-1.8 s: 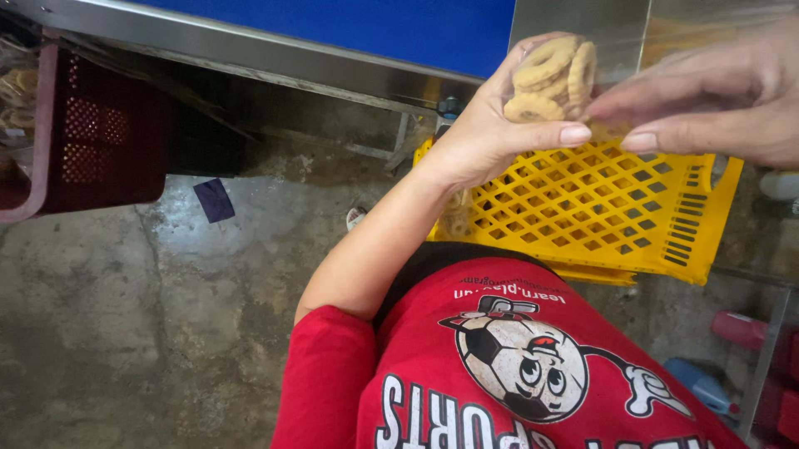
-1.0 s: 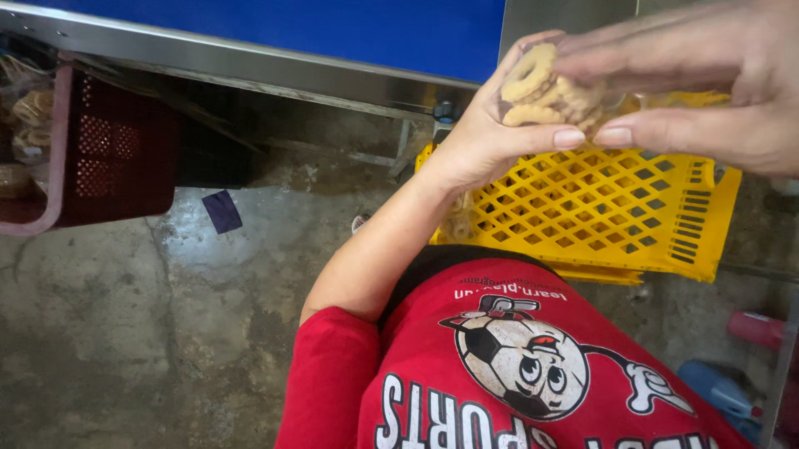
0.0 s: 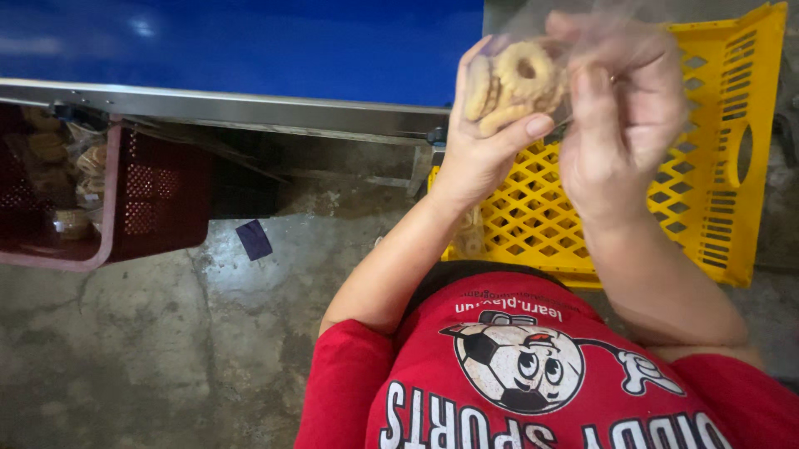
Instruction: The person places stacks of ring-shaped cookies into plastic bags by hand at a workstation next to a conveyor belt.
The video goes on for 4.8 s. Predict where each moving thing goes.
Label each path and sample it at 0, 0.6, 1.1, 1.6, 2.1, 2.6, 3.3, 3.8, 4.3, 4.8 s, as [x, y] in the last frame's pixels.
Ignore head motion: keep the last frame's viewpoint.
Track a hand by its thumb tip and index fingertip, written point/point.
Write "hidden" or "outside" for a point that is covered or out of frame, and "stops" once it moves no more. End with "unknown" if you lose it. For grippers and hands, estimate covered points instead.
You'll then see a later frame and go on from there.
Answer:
clear plastic bag of ring cookies: [518, 85] [531, 67] [526, 72] [531, 80] [522, 48] [524, 69] [519, 90] [513, 99] [524, 90] [522, 89]
left hand: [545, 124]/[494, 41] [523, 55]/[521, 32] [522, 66]/[525, 45] [527, 58]/[529, 41] [508, 69]/[506, 43] [499, 67]/[503, 53] [514, 65]/[513, 51] [506, 60]/[498, 51] [518, 62]/[534, 31] [526, 60]/[541, 30]
right hand: [582, 72]/[589, 56] [568, 41]/[568, 27] [562, 51]/[561, 47] [567, 58]/[566, 49] [552, 55]/[556, 49] [540, 59]/[542, 56] [545, 58]/[559, 49] [546, 54]/[555, 52] [542, 59]/[555, 37] [545, 55]/[556, 29]

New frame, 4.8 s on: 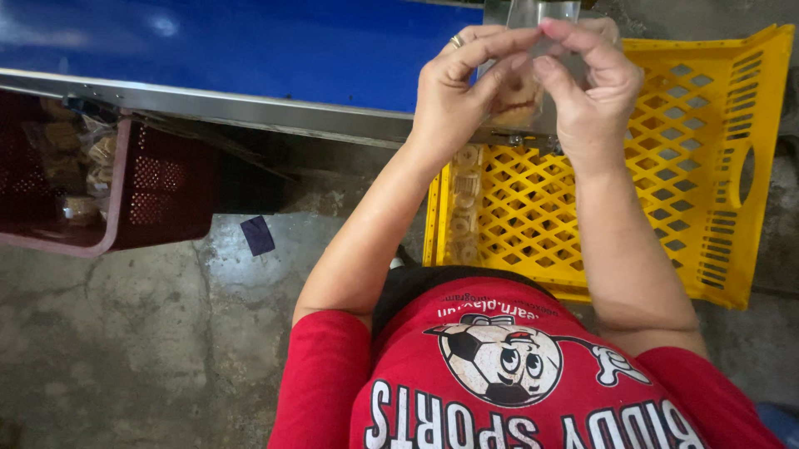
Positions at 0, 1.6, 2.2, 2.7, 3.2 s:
left hand: [519, 65]/[532, 36] [504, 32]/[485, 9] unknown

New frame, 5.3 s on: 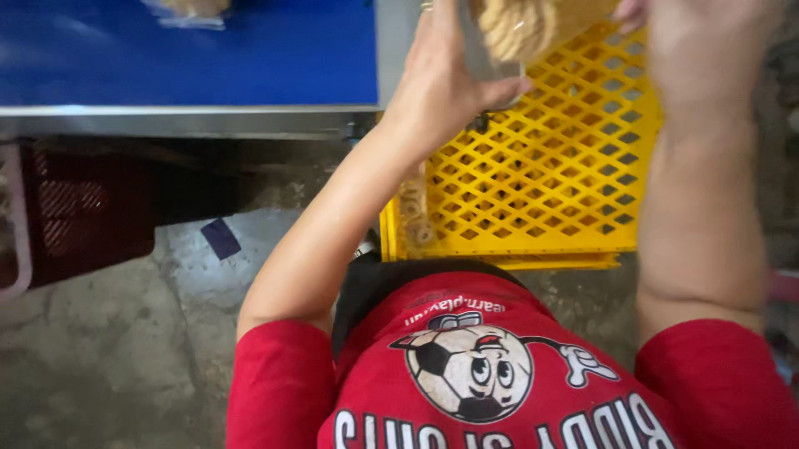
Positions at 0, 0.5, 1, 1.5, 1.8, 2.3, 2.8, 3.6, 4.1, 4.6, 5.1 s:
clear plastic bag of ring cookies: [524, 25] [489, 34] [488, 31] [480, 49] [488, 48] [510, 72] [562, 83] [610, 80] [641, 77] [673, 77] [685, 82]
left hand: [520, 83]/outside [496, 76]/outside [425, 3]/outside [424, 9]/[508, 10] [424, 3]/[516, 4] [440, 5]/[541, 31] [493, 22]/[578, 32] [571, 162]/[569, 35] [581, 183]/[543, 30] [582, 126]/[589, 60] [554, 89]/[608, 50]
right hand: outside [518, 38]/[522, 11] outside [614, 24]/[585, 3] [642, 26]/[601, 2] [643, 24]/[571, 9] [679, 103]/[591, 30] [715, 99]/[669, 37] [727, 82]/[695, 42] [742, 79]/[720, 59] [783, 56]/[768, 75]

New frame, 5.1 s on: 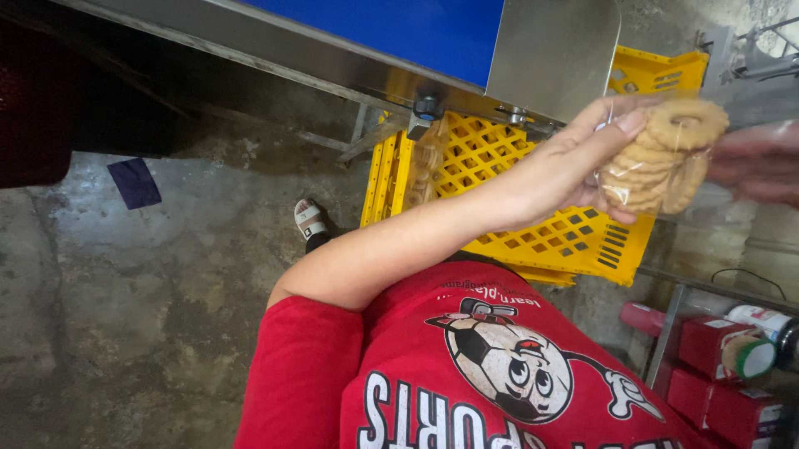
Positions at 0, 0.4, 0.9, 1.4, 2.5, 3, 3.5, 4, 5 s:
clear plastic bag of ring cookies: [662, 156] [656, 170] [650, 186] [641, 178] [639, 155] [627, 174] [620, 179] [620, 199] [618, 211]
left hand: [627, 126]/[658, 109] [658, 151]/[679, 127] [639, 129]/[675, 134] [623, 160]/[639, 109] [646, 218]/[622, 79] [589, 132]/[634, 155] [582, 130]/[627, 144] [606, 154]/[627, 144] [613, 154]/[630, 171]
right hand: [704, 159]/[685, 170] [727, 201]/[688, 139] [740, 230]/[684, 150] [718, 206]/[669, 137] [720, 154]/[681, 117] [690, 178]/[661, 163] [664, 173]/[642, 155] [672, 200]/[643, 162] [707, 258]/[627, 220]

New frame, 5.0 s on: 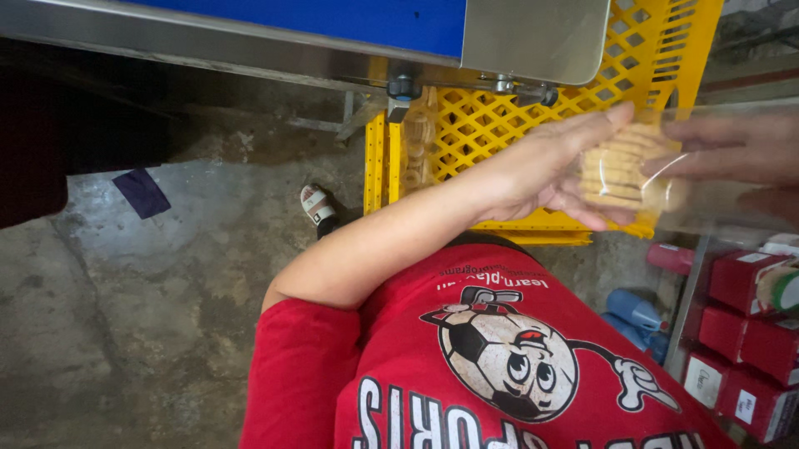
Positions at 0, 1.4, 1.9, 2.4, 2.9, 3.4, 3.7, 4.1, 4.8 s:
clear plastic bag of ring cookies: [630, 168] [619, 189] [648, 146] [627, 127] [621, 128] [602, 100] [600, 97] [527, 1] outside
left hand: [615, 111]/[640, 123] [621, 134]/[658, 147] [616, 168]/[634, 88] [634, 138]/[625, 62] [620, 124]/[612, 57] [579, 69]/[601, 48] [594, 70]/[601, 47] outside [529, 32]/outside
right hand: [739, 208]/[645, 173] [689, 177]/[659, 155] [724, 99]/[673, 110] [723, 140]/[674, 98] [729, 126]/[684, 86] [708, 175]/[677, 112] [689, 151]/[644, 110] [754, 50]/outside outside

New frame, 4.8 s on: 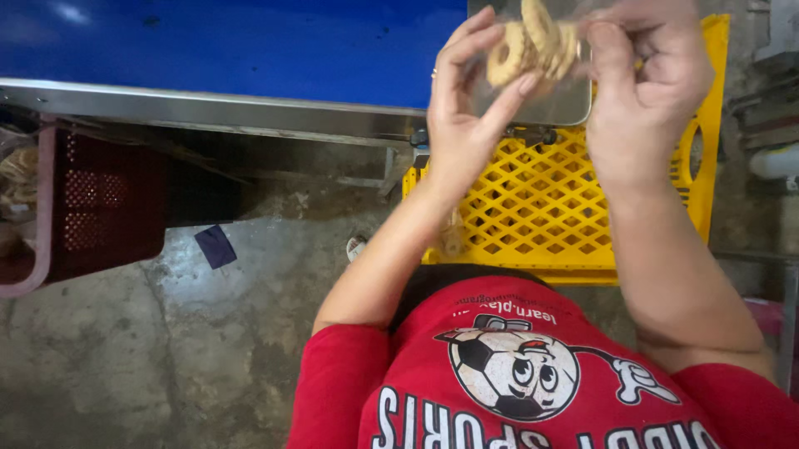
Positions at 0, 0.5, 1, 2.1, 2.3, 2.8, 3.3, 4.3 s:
clear plastic bag of ring cookies: [533, 47] [513, 47] [520, 53] [516, 94] [512, 89] [523, 90] [525, 89] [513, 103]
left hand: [525, 83]/[487, 41] [503, 73]/[495, 17] [502, 61]/[505, 36] [513, 64]/[515, 48] [509, 58]/[507, 41] [505, 85]/[514, 52] [500, 82]/[503, 71] [499, 74]/[516, 66]
right hand: [603, 24]/[607, 25] [541, 56]/[561, 44] [545, 51]/[555, 41] [542, 66]/[552, 61] [543, 65]/[546, 57] [555, 52]/[555, 49] [546, 66]/[552, 58] [546, 67]/[550, 64]

